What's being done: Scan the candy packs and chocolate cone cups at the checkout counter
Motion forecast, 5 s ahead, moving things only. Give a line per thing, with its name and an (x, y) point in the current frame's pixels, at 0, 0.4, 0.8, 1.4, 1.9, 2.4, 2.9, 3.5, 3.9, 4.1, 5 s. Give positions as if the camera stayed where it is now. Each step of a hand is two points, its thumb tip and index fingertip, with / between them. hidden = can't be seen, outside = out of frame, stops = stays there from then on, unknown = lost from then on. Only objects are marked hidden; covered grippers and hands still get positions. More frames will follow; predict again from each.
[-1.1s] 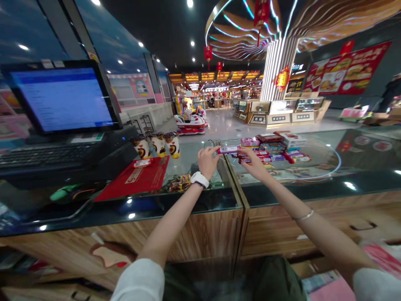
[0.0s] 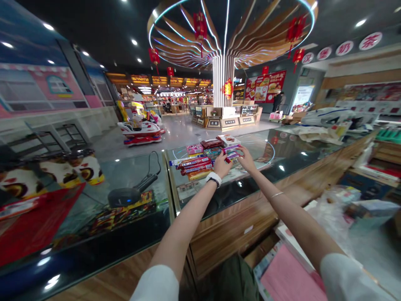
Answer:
orange candy stick pack: (16, 210) (16, 210) (16, 210) (16, 210) (16, 210) (16, 210) (16, 210) (16, 210) (16, 210) (16, 210) (23, 225)
left hand: (232, 162)/(231, 155) (233, 162)/(229, 155) (232, 162)/(229, 158) (231, 163)/(229, 157) (229, 163)/(229, 155) (207, 172)/(206, 160) (153, 194)/(152, 181) (62, 216)/(70, 203) (23, 225)/(28, 212) (12, 234)/(13, 220) (8, 237)/(16, 226)
right hand: (238, 157)/(235, 149) (239, 160)/(235, 152) (239, 159)/(235, 152) (238, 159)/(235, 152) (236, 159)/(235, 149) (212, 171)/(209, 157) (164, 196)/(158, 178) (83, 222)/(73, 203) (52, 228)/(49, 211) (47, 230)/(43, 213) (49, 218)/(43, 217)

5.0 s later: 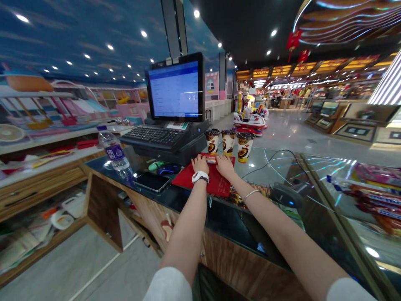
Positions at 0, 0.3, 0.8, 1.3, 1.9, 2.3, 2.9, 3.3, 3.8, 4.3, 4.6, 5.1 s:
dark gray handheld barcode scanner: (288, 196) (288, 196) (288, 196) (288, 196) (288, 196) (288, 196) (288, 190) (292, 180) (320, 162) (300, 169) (298, 170) (293, 171)
orange candy stick pack: (211, 160) (212, 160) (225, 156) (269, 160) (299, 167) (294, 166) (278, 158) (272, 156) (268, 156) (261, 155) stops
left hand: (205, 163)/(206, 158) (205, 164)/(207, 158) (219, 159)/(220, 153) (257, 165)/(258, 156) (281, 170)/(284, 162) (276, 167)/(279, 160) (265, 161)/(266, 155) (260, 160)/(261, 154) (258, 159)/(258, 154) (253, 159)/(253, 154) stops
right hand: (219, 163)/(215, 160) (220, 163)/(216, 159) (234, 157)/(230, 154) (280, 167)/(273, 161) (305, 172)/(301, 165) (306, 171)/(304, 156) (296, 192)/(279, 181) (298, 188)/(285, 175) (308, 172)/(305, 171) (294, 179)/(294, 179) (292, 179)/(292, 177) (292, 183)/(289, 175)

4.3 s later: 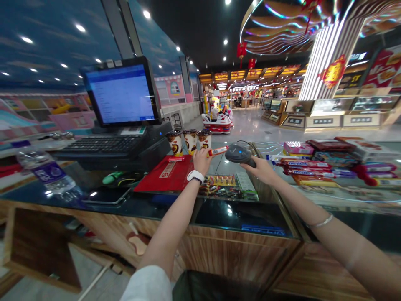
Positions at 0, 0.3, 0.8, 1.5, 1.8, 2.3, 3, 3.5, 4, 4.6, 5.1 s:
dark gray handheld barcode scanner: (241, 156) (240, 156) (238, 158) (240, 174) stops
orange candy stick pack: (218, 150) (218, 152) (218, 150) (225, 151) (227, 152) (241, 147) (320, 153) (378, 155) (390, 156) (386, 160) (386, 161)
left hand: (213, 155)/(212, 151) (212, 155)/(212, 151) (213, 155)/(212, 150) (218, 156)/(218, 151) (219, 156)/(219, 151) (230, 153)/(231, 147) (300, 161)/(308, 155) (348, 175)/(361, 161) (367, 177)/(376, 165) (361, 175)/(369, 172) (364, 176)/(369, 171)
right hand: (240, 165)/(243, 165) (240, 165)/(242, 164) (241, 169)/(239, 162) (250, 174)/(236, 169) (250, 176)/(236, 170) (258, 163)/(252, 147) (328, 180)/(322, 159) (383, 179)/(373, 162) (394, 180)/(384, 163) (393, 180)/(384, 165) (397, 181)/(387, 165)

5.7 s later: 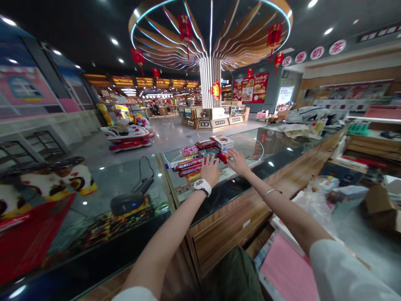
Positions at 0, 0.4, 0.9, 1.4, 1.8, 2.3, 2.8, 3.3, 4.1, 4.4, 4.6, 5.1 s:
red candy stick pack: (9, 223) (9, 223) (9, 223) (9, 223) (9, 223) (17, 239) (22, 238) (21, 240) (98, 189) (124, 178) (126, 178) (129, 183)
left hand: (217, 170)/(219, 159) (187, 177)/(190, 163) (128, 208)/(129, 189) (45, 247)/(52, 224) outside/(1, 241) outside/(3, 237) outside/(2, 240) outside/(4, 241) (83, 199)/(88, 187) (112, 186)/(115, 177) (113, 189)/(115, 178) (115, 193)/(117, 184)
right hand: (230, 161)/(227, 152) (195, 172)/(192, 159) (143, 203)/(138, 185) (72, 239)/(60, 219) (36, 248)/(29, 228) (36, 244)/(27, 228) (39, 236)/(36, 228) (41, 235)/(39, 229) (112, 189)/(107, 186) (136, 180)/(131, 174) (136, 180)/(132, 174) (138, 184)/(135, 178)

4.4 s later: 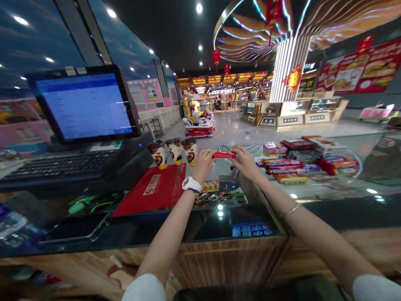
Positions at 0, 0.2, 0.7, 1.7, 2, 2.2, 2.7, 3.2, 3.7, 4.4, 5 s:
dark gray handheld barcode scanner: (229, 183) (229, 183) (229, 183) (230, 180) (230, 182) (230, 175) (233, 153) (224, 162) (222, 162) (221, 163) (217, 173)
red candy stick pack: (224, 155) (225, 155) (226, 160) (218, 159) (216, 160) (214, 159) (211, 159) (205, 162) (204, 161) (204, 162) (207, 160)
left hand: (217, 159)/(218, 152) (217, 161)/(218, 153) (218, 165)/(218, 158) (211, 165)/(211, 159) (209, 164)/(209, 159) (207, 164)/(207, 159) (205, 164)/(204, 159) (202, 166)/(201, 160) stops
right hand: (233, 158)/(229, 152) (233, 159)/(230, 153) (232, 163)/(230, 157) (241, 173)/(229, 168) (237, 180)/(224, 177) (239, 177)/(226, 173) (233, 164)/(232, 158) (225, 172)/(229, 173) (223, 172)/(226, 170) (222, 172)/(225, 171) (226, 179)/(218, 170)

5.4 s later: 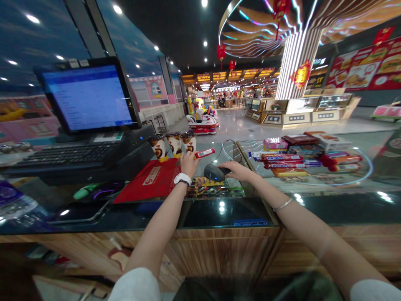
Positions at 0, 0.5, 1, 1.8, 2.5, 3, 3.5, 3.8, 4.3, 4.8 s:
dark gray handheld barcode scanner: (216, 173) (215, 171) (209, 166) stops
red candy stick pack: (205, 153) (209, 150) (255, 152) (339, 152) (350, 161) (351, 161) (355, 150) (347, 141) (340, 145) (339, 145)
left hand: (200, 158)/(199, 153) (204, 156)/(203, 150) (245, 157)/(245, 149) (322, 168)/(327, 160) (342, 177)/(341, 169) (343, 176)/(342, 170) (347, 171)/(346, 161) (341, 157)/(340, 149) (333, 157)/(333, 154) (333, 159)/(332, 153)
right hand: (225, 177)/(217, 168) (231, 167)/(223, 160) (271, 165)/(265, 153) (345, 170)/(341, 154) (362, 173)/(351, 161) (355, 173)/(348, 167) (369, 166)/(359, 156) (354, 153)/(348, 145) (344, 158)/(342, 150) (342, 158)/(342, 146)

